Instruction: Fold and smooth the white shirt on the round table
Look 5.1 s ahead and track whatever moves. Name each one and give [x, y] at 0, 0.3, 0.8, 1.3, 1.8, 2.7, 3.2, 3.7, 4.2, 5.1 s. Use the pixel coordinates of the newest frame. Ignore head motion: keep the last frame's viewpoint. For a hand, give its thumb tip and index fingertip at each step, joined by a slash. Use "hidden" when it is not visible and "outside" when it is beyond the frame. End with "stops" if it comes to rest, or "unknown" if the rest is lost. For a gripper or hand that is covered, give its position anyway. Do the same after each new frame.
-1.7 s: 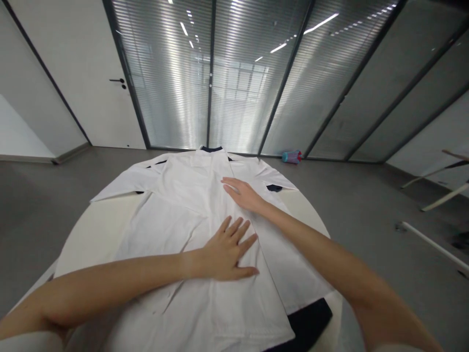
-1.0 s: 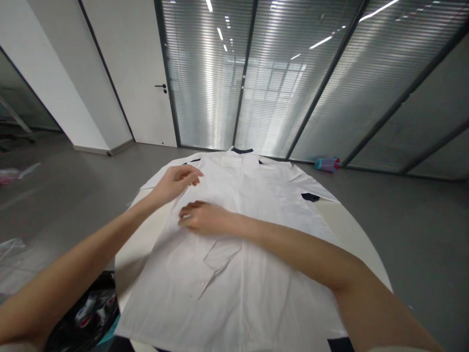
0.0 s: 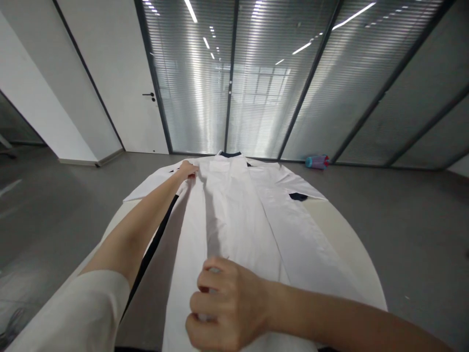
white shirt: [224, 235] [237, 234] [238, 232] [236, 238] [235, 242] [236, 240] [236, 237] [239, 234] [239, 236] [239, 253]
left hand: [201, 167]/[199, 169] [223, 170]/[220, 166] [228, 176]/[226, 172] [228, 224]/[238, 214] outside/[252, 280] [244, 215]/[242, 200] [245, 189]/[244, 183] [240, 175]/[240, 171] outside/[274, 290] [186, 328]/[230, 320]
right hand: [194, 307]/[204, 319] [251, 320]/[254, 331] [250, 322]/[264, 339] [261, 343]/[255, 346] [258, 348]/[254, 350] outside unknown

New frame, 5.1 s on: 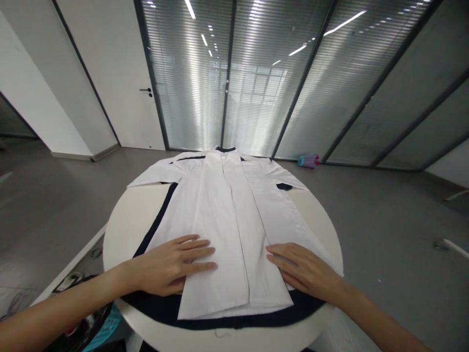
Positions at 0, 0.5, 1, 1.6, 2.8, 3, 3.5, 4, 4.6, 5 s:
white shirt: [229, 227] [230, 221] [231, 198] [228, 199] [233, 201] [232, 192] [230, 224] [230, 232] [230, 224] [232, 239]
left hand: [186, 277]/[220, 268] [188, 268]/[220, 261] [205, 200]/[206, 214] [208, 201]/[199, 194] [205, 225]/[217, 219] [208, 214]/[218, 210] [214, 239]/[222, 231] [213, 178]/[217, 171] [213, 180]/[218, 178] [216, 211]/[216, 207]
right hand: [281, 267]/[266, 258] [274, 251]/[259, 246] [261, 209]/[260, 220] [255, 207]/[254, 214] [257, 227]/[250, 218] [260, 217]/[251, 213] [255, 236]/[248, 231] [235, 178]/[231, 171] [248, 177]/[244, 176] [250, 212]/[244, 212]

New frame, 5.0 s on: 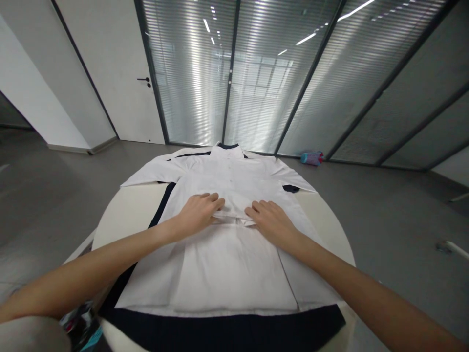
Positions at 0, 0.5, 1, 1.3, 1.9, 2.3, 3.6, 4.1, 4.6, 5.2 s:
white shirt: [234, 249] [234, 246] [234, 251] [233, 256] [232, 249] [235, 250] [232, 246] [233, 245] [233, 228] [236, 250]
left hand: [216, 216]/[218, 212] [189, 267]/[193, 241] [193, 271]/[199, 249] [193, 294]/[201, 266] [227, 282]/[234, 245] [209, 225]/[224, 211] [207, 195]/[201, 193] [206, 208]/[191, 171] [208, 217]/[210, 188] [195, 224]/[210, 219]
right hand: [255, 218]/[248, 218] [277, 261]/[272, 246] [275, 268]/[272, 244] [280, 281]/[272, 259] [242, 290]/[234, 252] [256, 228]/[244, 217] unknown

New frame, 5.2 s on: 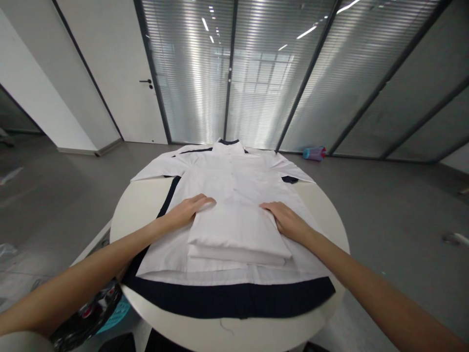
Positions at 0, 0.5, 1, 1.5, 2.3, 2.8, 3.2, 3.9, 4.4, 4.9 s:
white shirt: [237, 230] [237, 231] [237, 233] [237, 233] [229, 233] [221, 238] [317, 197] [303, 205] stops
left hand: [200, 210]/[214, 206] [196, 207]/[216, 201] [236, 234]/[241, 211] [235, 237]/[240, 216] [211, 188]/[207, 176] [201, 188]/[198, 176] [201, 188]/[198, 177] [252, 226]/[258, 225] [251, 234]/[257, 225] [251, 234]/[259, 225]
right hand: [273, 216]/[259, 212] [270, 213]/[258, 211] [238, 218]/[233, 200] [238, 217]/[233, 207] [222, 220]/[228, 213] [216, 224]/[217, 204] [312, 185]/[314, 190] [297, 189]/[297, 182] [293, 188]/[294, 179] [293, 188]/[296, 179]

